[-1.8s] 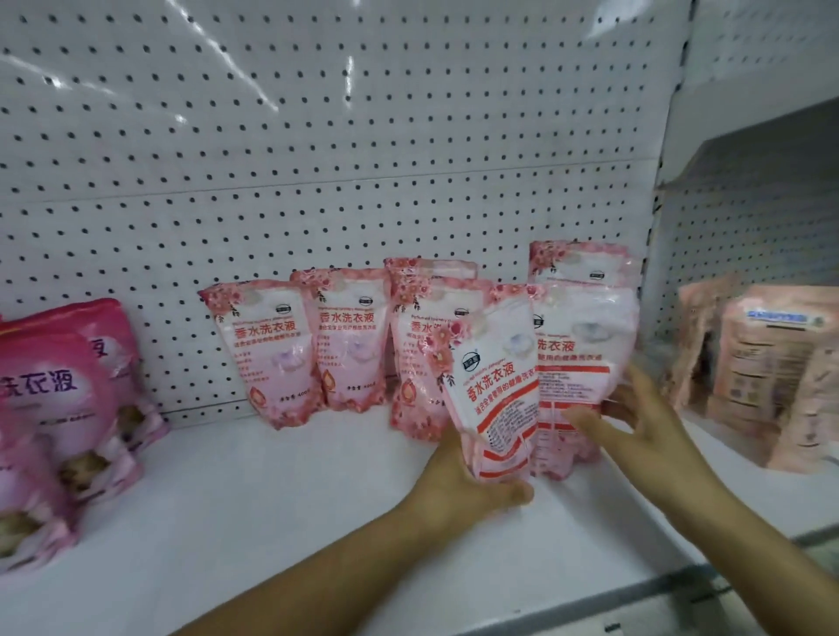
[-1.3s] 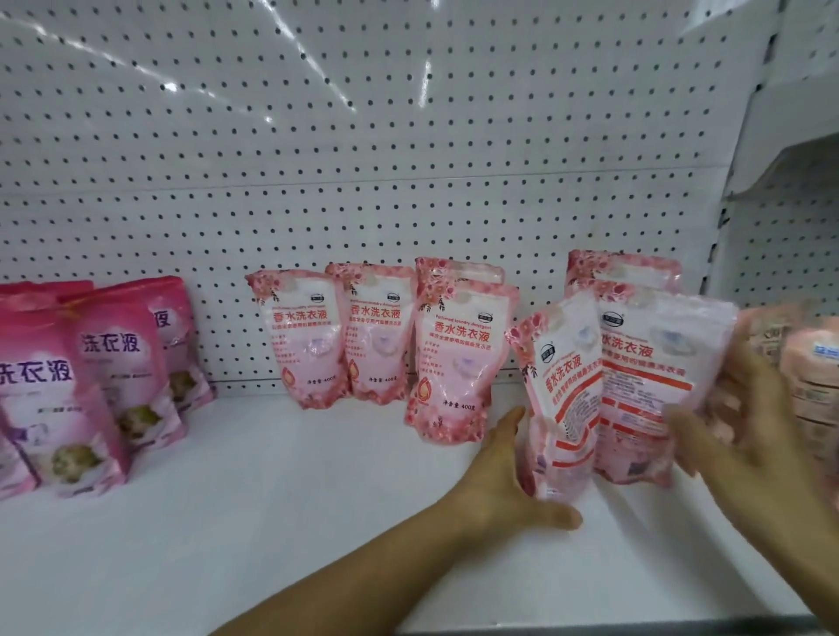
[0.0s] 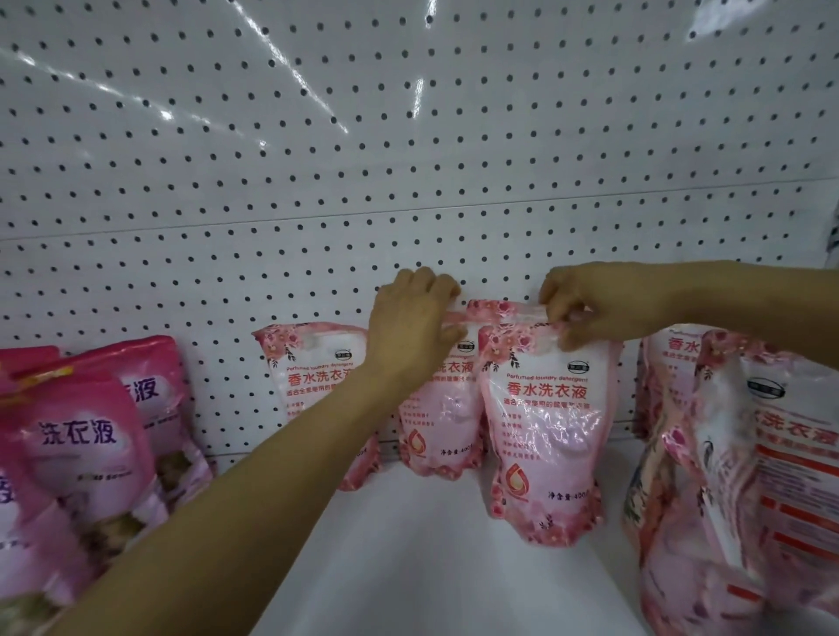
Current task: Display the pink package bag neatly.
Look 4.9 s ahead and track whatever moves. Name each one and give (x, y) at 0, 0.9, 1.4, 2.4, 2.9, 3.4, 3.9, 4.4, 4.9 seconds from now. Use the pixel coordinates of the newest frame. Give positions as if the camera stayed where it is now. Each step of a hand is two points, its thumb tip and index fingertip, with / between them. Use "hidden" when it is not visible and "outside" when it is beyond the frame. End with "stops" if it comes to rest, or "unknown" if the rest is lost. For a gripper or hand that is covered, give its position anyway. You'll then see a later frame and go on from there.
pink floral detergent pouch: (704, 505) (675, 515) (510, 481) (453, 550) (450, 486) (435, 433) (446, 449) stops
pink floral detergent pouch: (547, 430) (441, 454) (360, 458) (361, 454) (321, 442) (336, 426) (315, 426) (311, 433) (311, 433)
pink floral detergent pouch: (793, 472) (793, 472) (793, 472) (793, 472) (793, 472) (793, 472) (793, 472) (793, 472) (740, 507)
pink floral detergent pouch: (442, 400) (448, 334) stops
left hand: (463, 317)/(453, 291) (390, 363)/(405, 369) (356, 461)/(330, 420) (359, 565)/(350, 496) (315, 537)/(300, 475) (335, 506)/(321, 444) (367, 471)/(310, 408) (728, 509)/(666, 436) (735, 454)/(753, 456)
right hand: (558, 343)/(577, 336) (655, 411)/(677, 427) (518, 393)/(526, 339) (478, 615)/(462, 475) (427, 583)/(425, 511) (405, 503)/(426, 436) (489, 519)/(502, 447) outside outside

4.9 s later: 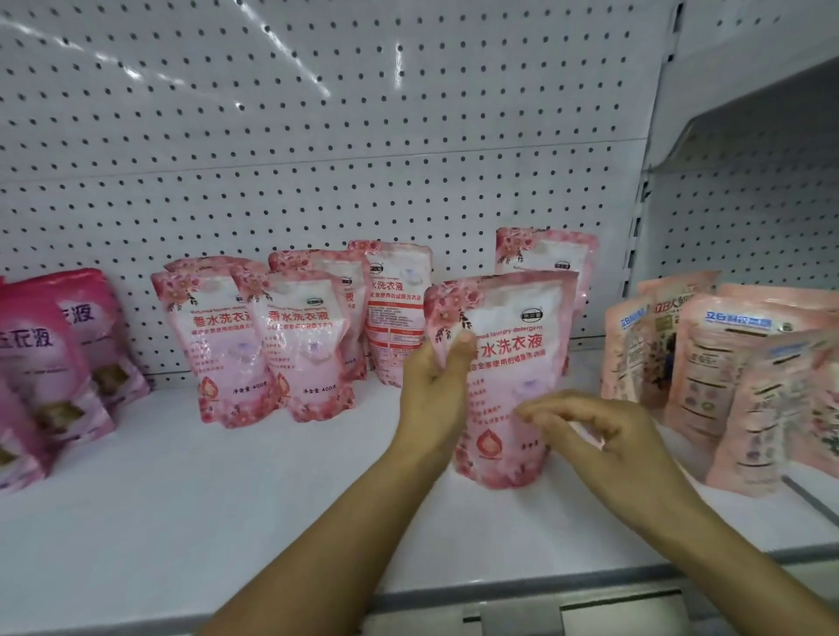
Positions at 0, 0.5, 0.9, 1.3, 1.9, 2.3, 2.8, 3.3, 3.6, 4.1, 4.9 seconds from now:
pink floral detergent pouch: (505, 380) (324, 382) (393, 343) (374, 341) (382, 332) (380, 317) (380, 317) (380, 317) (380, 317) (380, 317) (392, 334)
pink floral detergent pouch: (548, 262) (548, 262) (548, 262) (548, 262) (548, 262) (548, 262) (547, 289) (594, 117) (581, 249) (318, 383) (238, 371)
small peach detergent pouch: (461, 366) (461, 366) (483, 369) (481, 364) (481, 364) (481, 364) (503, 353) (495, 372) stops
left hand: (467, 330)/(487, 335) (284, 327)/(311, 338) (361, 296)/(374, 334) (329, 276)/(310, 240) (327, 255)/(311, 268) (431, 327)/(431, 281) (503, 350)/(481, 306) (562, 220)/(461, 153) (608, 307)/(574, 276) (308, 404)/(303, 379) (233, 414)/(225, 383)
right hand: (536, 419)/(517, 414) (467, 346)/(445, 286) (496, 328)/(469, 317) (380, 320)/(378, 224) (357, 276)/(386, 279) (522, 217)/(539, 197) (571, 222)/(572, 229) outside (648, 30)/(637, 61) (323, 274)/(330, 293) (369, 352)/(436, 300)

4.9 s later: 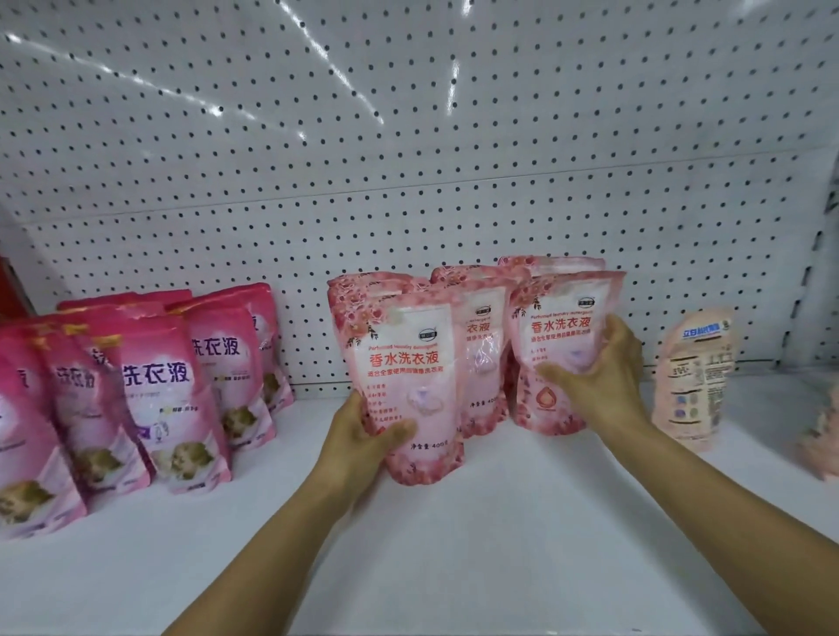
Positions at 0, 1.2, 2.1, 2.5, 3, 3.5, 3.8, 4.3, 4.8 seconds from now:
pink floral detergent pouch: (564, 351) (570, 331) stops
pink floral detergent pouch: (409, 384) (427, 379) stops
small peach detergent pouch: (694, 378) (694, 378) (685, 348) (666, 338) (671, 336) (654, 326) stops
small peach detergent pouch: outside outside outside (805, 300) (791, 314) outside stops
left hand: (413, 427)/(400, 395) (664, 384)/(664, 337) (705, 297)/(686, 302) (687, 279)/(677, 293) (695, 276)/(695, 284) (825, 298)/(802, 260) outside outside outside
right hand: (537, 369)/(605, 318) (790, 386)/(765, 381) (815, 305)/outside (767, 265)/(771, 266) (775, 292)/(773, 295) outside/(831, 246) outside outside outside

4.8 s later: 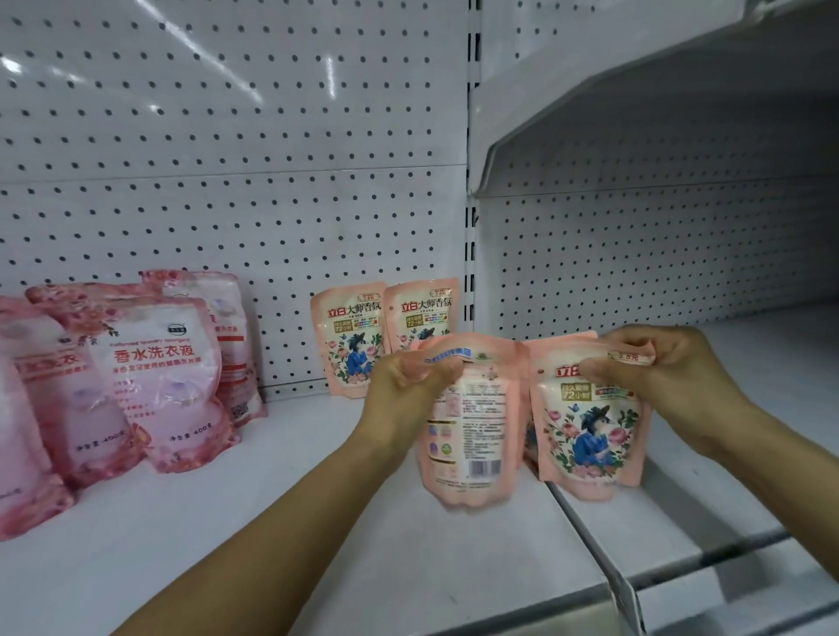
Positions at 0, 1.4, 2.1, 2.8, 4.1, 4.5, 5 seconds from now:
small peach detergent pouch: hidden (187, 395) (187, 395) (187, 395) (270, 448) (297, 439) (347, 387)
small peach detergent pouch: (468, 420) (179, 492) (179, 492) (179, 492) (431, 443) (452, 429) (435, 372)
small peach detergent pouch: (590, 417) (448, 376) (428, 350) (393, 362) stops
small peach detergent pouch: (531, 380) (339, 374) (347, 362) stops
left hand: (460, 365)/(462, 375) (381, 407)/(309, 358) (353, 395)/(327, 370) (229, 549)/(218, 535) (281, 521)/(252, 493) (303, 501)/(266, 429) (365, 428)/(339, 405)
right hand: (583, 374)/(589, 358) (460, 407)/(460, 381) (429, 394)/(431, 357) (256, 504)/(263, 445) (433, 483)/(435, 451) (459, 478)/(453, 439) (443, 411)/(442, 383)

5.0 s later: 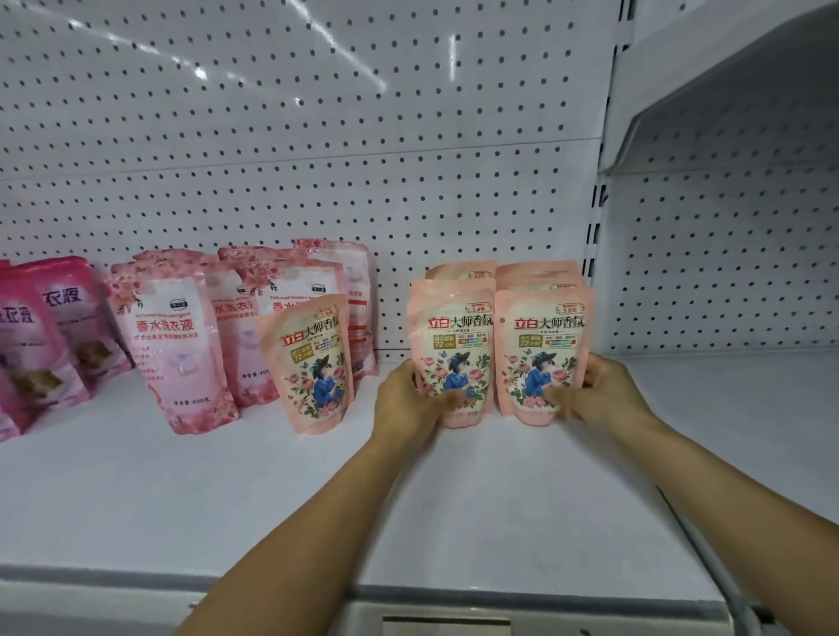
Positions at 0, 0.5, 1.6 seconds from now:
small peach detergent pouch: (309, 365) (309, 357) (512, 373)
left hand: (467, 398)/(443, 373) (332, 371)/(281, 333) (437, 383)/(430, 360)
right hand: (545, 395)/(547, 367) (538, 373)/(558, 336) (505, 419)/(510, 384)

